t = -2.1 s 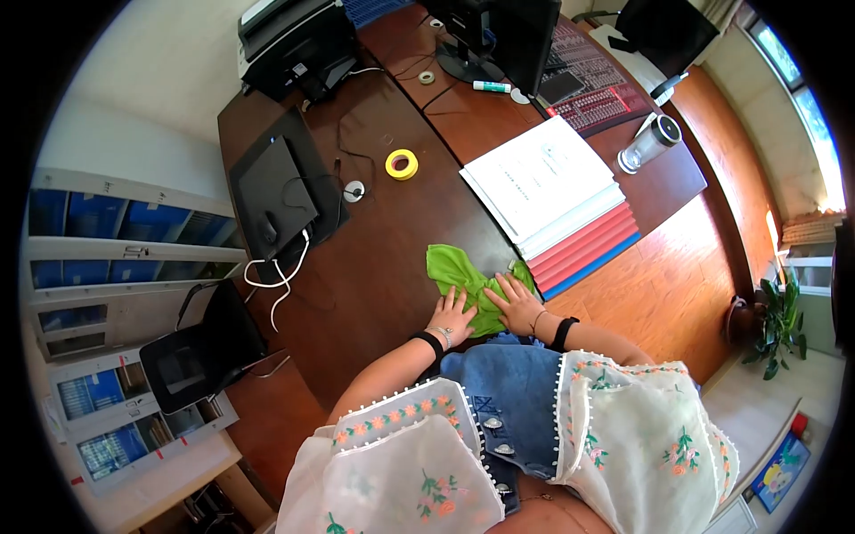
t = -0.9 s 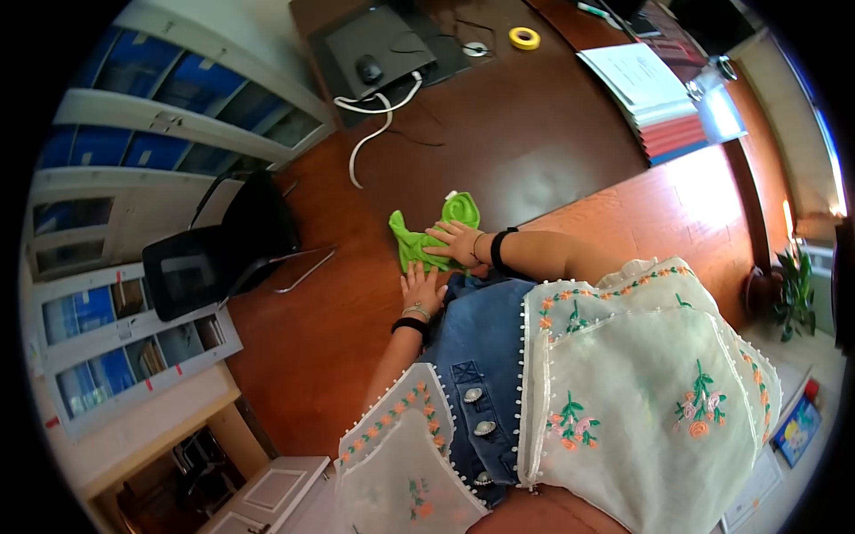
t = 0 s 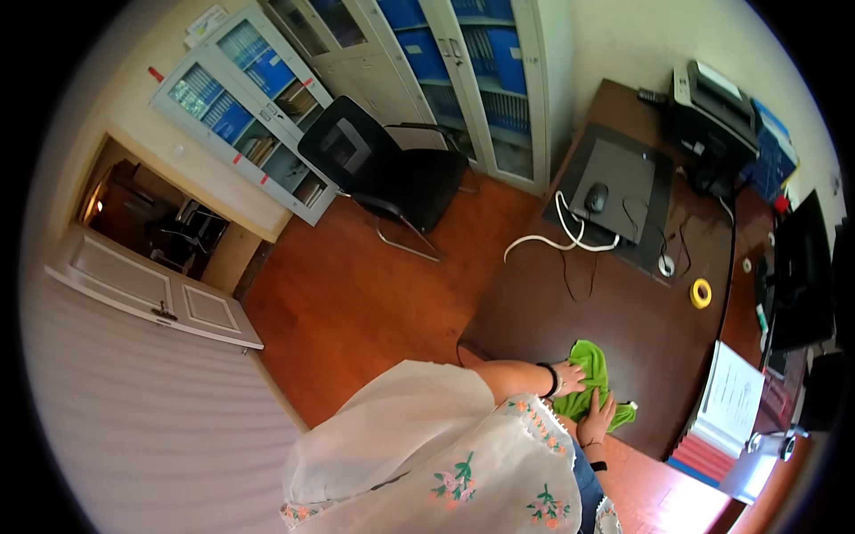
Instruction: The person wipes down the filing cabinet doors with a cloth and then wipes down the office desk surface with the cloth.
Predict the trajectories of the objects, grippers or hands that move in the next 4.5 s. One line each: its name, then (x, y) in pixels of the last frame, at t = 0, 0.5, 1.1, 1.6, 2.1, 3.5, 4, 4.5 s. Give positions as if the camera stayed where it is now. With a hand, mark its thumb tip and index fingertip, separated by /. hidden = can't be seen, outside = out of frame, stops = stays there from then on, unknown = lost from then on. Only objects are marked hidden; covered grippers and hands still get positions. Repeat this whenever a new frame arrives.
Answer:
green cleaning cloth: (588, 387) (453, 323) (409, 282) (485, 183) (532, 160) (581, 140) (649, 132) (637, 141)
left hand: (567, 390)/(572, 389) (431, 330)/(439, 327) (391, 275)/(399, 273) (461, 182)/(470, 180) (520, 150)/(527, 151) (581, 136)/(587, 138) (644, 129)/(650, 134) (625, 136)/(633, 143)
right hand: (584, 417)/(590, 391) (460, 344)/(454, 321) (426, 293)/(418, 278) (503, 198)/(498, 182) (542, 173)/(545, 164) (584, 138)/(589, 136) (648, 138)/(652, 130) (620, 144)/(630, 141)

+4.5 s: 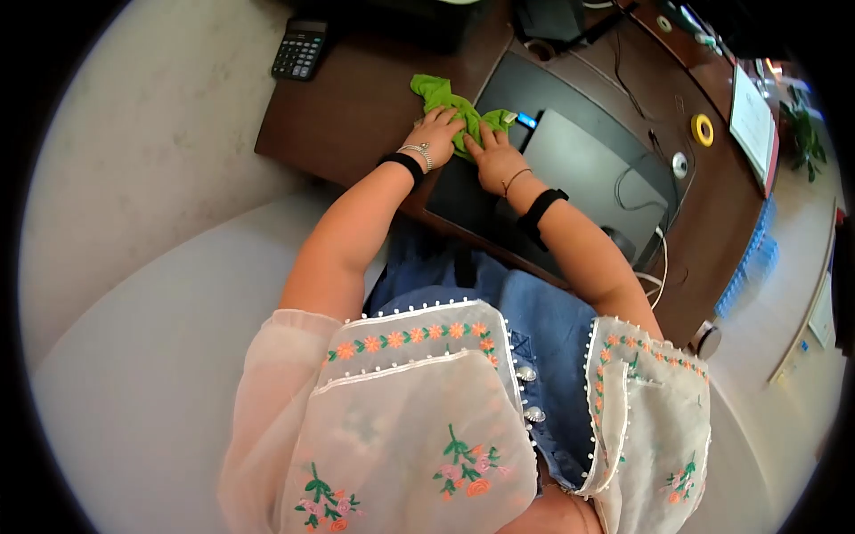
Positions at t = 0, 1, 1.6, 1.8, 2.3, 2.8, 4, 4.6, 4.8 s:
green cleaning cloth: (460, 113) (433, 252) (423, 153) (438, 112) (480, 36) (416, 64) (287, 119) (365, 62) (360, 41)
left hand: (442, 137)/(458, 121) (425, 236)/(425, 233) (423, 175)/(419, 152) (438, 115)/(436, 97) (473, 65)/(472, 41) (387, 70)/(393, 54) (278, 154)/(271, 140) (355, 71)/(350, 54) (348, 53)/(344, 40)
right hand: (482, 160)/(463, 132) (448, 249)/(430, 232) (452, 184)/(432, 162) (463, 117)/(451, 97) (490, 59)/(485, 38) (417, 85)/(419, 58) (304, 140)/(279, 136) (381, 72)/(359, 55) (363, 54)/(347, 38)

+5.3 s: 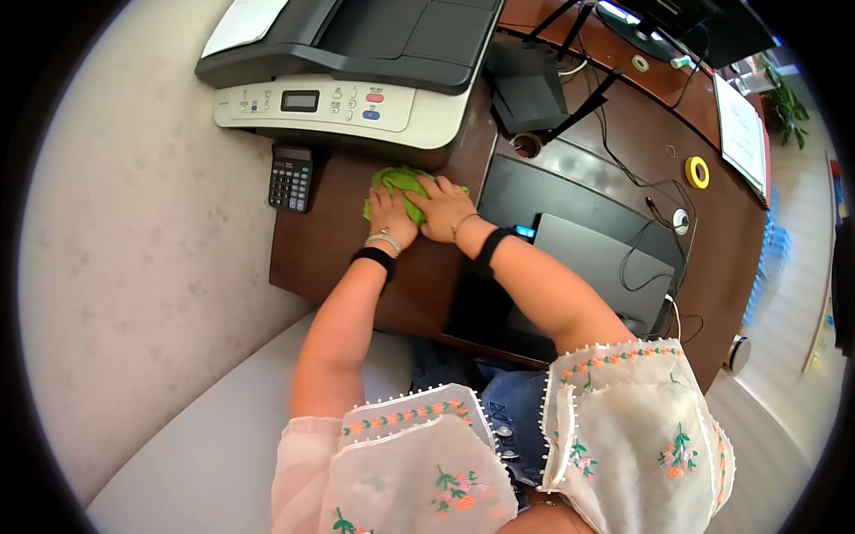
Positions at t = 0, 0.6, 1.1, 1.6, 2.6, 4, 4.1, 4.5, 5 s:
green cleaning cloth: (403, 192) (456, 183) (357, 187) (380, 279) (409, 233) (369, 185) (388, 197) (490, 184) (497, 150)
left hand: (418, 217)/(402, 186) (433, 223)/(437, 198) (332, 209)/(335, 187) (372, 317)/(368, 297) (391, 276)/(384, 249) (368, 218)/(359, 189) (389, 229)/(382, 200) (480, 205)/(484, 176) (496, 169)/(487, 140)
right hand: (434, 219)/(415, 190) (464, 226)/(449, 191) (364, 213)/(342, 191) (406, 313)/(380, 302) (413, 273)/(392, 245) (390, 215)/(371, 189) (410, 217)/(389, 195) (514, 194)/(496, 174) (506, 159)/(505, 138)

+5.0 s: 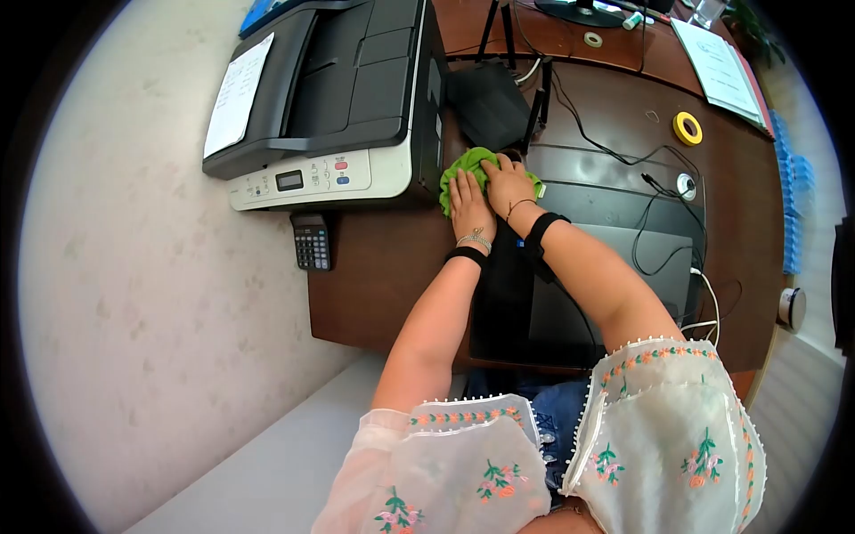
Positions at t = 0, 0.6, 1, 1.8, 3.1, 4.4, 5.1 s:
green cleaning cloth: (478, 175) (468, 153) (466, 143) (459, 250) (613, 365) (734, 355) (753, 332)
left hand: (483, 192)/(466, 168) (476, 174)/(467, 151) (475, 135)/(468, 124) (443, 284)/(439, 260) (604, 380)/(604, 361) (725, 362)/(731, 350) (752, 331)/(756, 321)
right hand: (488, 181)/(483, 162) (485, 180)/(483, 158) (483, 180)/(482, 145) (475, 304)/(461, 295) (626, 393)/(614, 382) (732, 376)/(735, 357) (760, 347)/(763, 332)

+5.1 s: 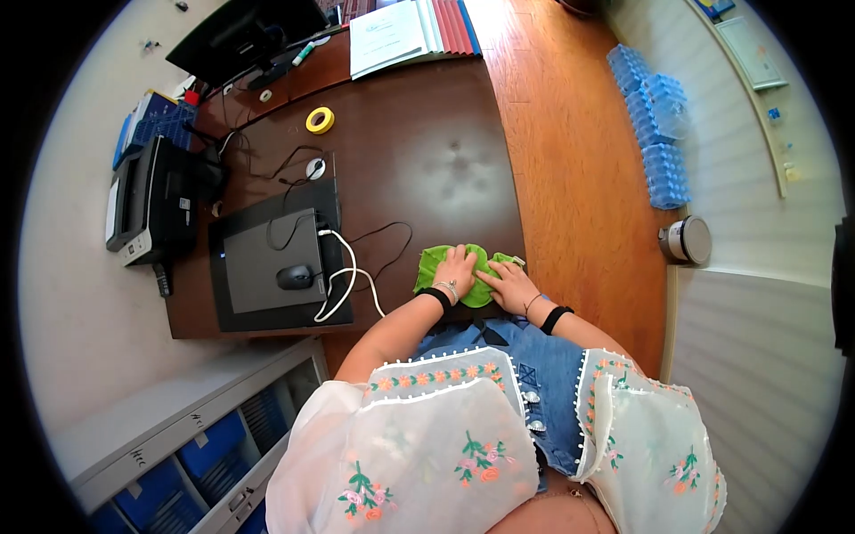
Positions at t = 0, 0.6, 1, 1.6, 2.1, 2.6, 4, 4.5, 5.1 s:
green cleaning cloth: (464, 272) (500, 268) (494, 260) (460, 177) (461, 172) (485, 207) (519, 63) (524, 7) outside
left hand: (469, 272)/(471, 258) (520, 281)/(504, 264) (516, 264)/(495, 249) (482, 168)/(461, 157) (477, 165)/(452, 157) (500, 199)/(476, 203) (514, 64)/(503, 59) (511, 3)/(502, 0) outside
right hand: (494, 289)/(479, 267) (541, 263)/(523, 262) (541, 260)/(514, 251) (500, 163)/(478, 157) (486, 151)/(470, 155) (503, 173)/(485, 193) (527, 54)/(514, 57) (532, 8)/outside outside

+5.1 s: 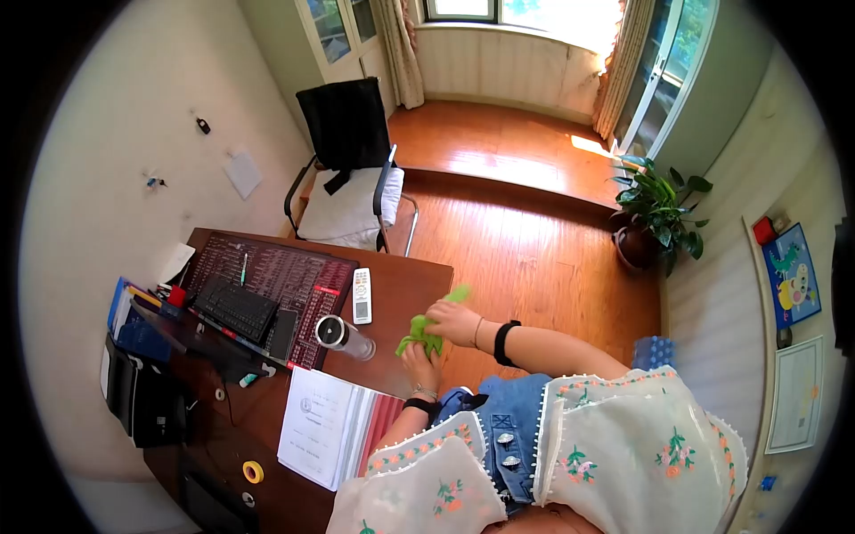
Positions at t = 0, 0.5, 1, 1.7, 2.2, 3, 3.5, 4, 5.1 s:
green cleaning cloth: (427, 330) (416, 319) (408, 276) (398, 330) (387, 358) (403, 272) (429, 283) (451, 274) (480, 146)
left hand: (433, 349)/(423, 341) (437, 336)/(425, 323) (415, 280)/(404, 271) (418, 352)/(400, 344) (405, 374)/(384, 370) (413, 279)/(398, 275) (445, 288)/(425, 283) (457, 281)/(442, 274) (475, 151)/(471, 149)
right hand: (440, 332)/(426, 330) (443, 316)/(429, 317) (428, 268)/(409, 267) (436, 336)/(405, 338) (415, 354)/(395, 365) (419, 263)/(413, 269) (448, 272)/(439, 279) (465, 256)/(458, 261) (485, 142)/(481, 144)

